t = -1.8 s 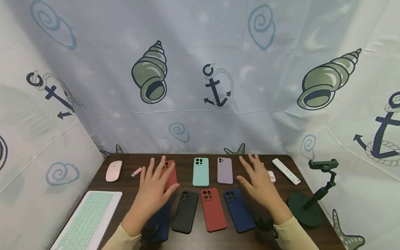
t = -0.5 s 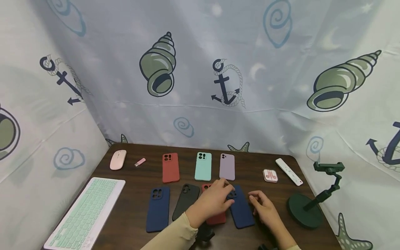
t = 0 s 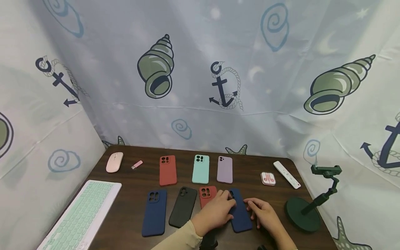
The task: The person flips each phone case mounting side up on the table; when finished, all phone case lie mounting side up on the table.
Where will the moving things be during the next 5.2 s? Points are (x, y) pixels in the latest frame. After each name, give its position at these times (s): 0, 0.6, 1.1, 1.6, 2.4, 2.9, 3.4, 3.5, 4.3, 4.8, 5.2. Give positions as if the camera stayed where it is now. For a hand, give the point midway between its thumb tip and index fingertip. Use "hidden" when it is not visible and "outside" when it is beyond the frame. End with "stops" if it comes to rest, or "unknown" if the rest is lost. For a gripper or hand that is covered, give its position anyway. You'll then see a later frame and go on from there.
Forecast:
navy blue phone case: (239, 210) (242, 210) (242, 209) (239, 207) (237, 206) (239, 206) (240, 204) (240, 204) (243, 194) stops
red phone case: (209, 201) (209, 201) (209, 201) (209, 201) (209, 201) (209, 201) (209, 201) (209, 201) (209, 201) (209, 201) (216, 205)
left hand: (230, 212) (231, 212) (232, 210) (235, 202) (236, 200) (234, 200) (228, 204) (228, 205) (225, 202) (208, 194) (201, 195)
right hand: (240, 201) (240, 201) (241, 200) (239, 200) (234, 203) (234, 206) (240, 203) (240, 202) (241, 197) (216, 198) (210, 202)

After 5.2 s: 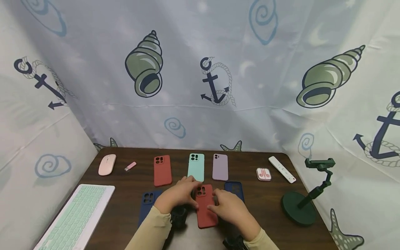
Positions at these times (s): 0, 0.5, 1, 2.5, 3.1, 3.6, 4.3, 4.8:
left hand: (196, 194) (196, 197) (197, 196) (208, 184) (206, 185) (204, 185) (197, 190) (199, 195)

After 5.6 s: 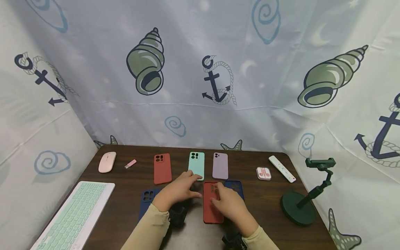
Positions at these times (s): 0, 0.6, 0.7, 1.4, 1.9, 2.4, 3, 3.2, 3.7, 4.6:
black phone case: hidden (181, 207) (180, 207) (183, 207) (182, 206) (187, 204) (186, 205) (186, 204) (187, 203) (187, 200)
left hand: (197, 187) (187, 185) (185, 186) (181, 193) (182, 191) (185, 186) (186, 183) (186, 181) (186, 181) (179, 183)
right hand: (207, 193) (184, 205) (183, 206) (182, 209) (182, 205) (185, 202) (185, 201) (184, 200) (184, 202) (184, 208)

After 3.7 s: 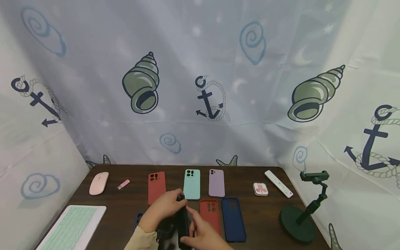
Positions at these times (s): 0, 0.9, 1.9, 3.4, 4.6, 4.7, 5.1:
navy blue phone case: (138, 219) (138, 219) (138, 219) (138, 219) (144, 233) stops
left hand: (182, 199) (174, 201) (174, 210) (165, 208) (137, 217) stops
right hand: (179, 221) (180, 229) (180, 232) (170, 228) (148, 239) stops

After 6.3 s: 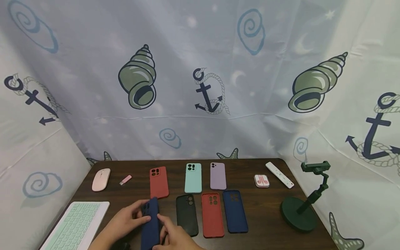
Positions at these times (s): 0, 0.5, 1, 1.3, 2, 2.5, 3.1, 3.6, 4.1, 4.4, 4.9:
left hand: (146, 208) (147, 204) (142, 204) (138, 204) (139, 212) (142, 215) (142, 206) (148, 184) (148, 179) (151, 182) (151, 184)
right hand: (150, 230) (149, 230) (147, 232) (147, 240) (149, 238) (152, 233) (155, 217) (163, 189) (164, 185) (163, 188) (161, 188)

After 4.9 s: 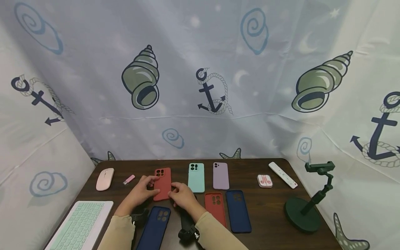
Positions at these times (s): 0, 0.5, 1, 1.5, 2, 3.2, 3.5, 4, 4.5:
left hand: (155, 184) (156, 185) (156, 185) (156, 184) (160, 178) (156, 178) (153, 180) (150, 187) (164, 171)
right hand: (165, 188) (163, 187) (163, 187) (164, 186) (162, 185) (161, 199) (163, 198) (163, 195) (175, 188)

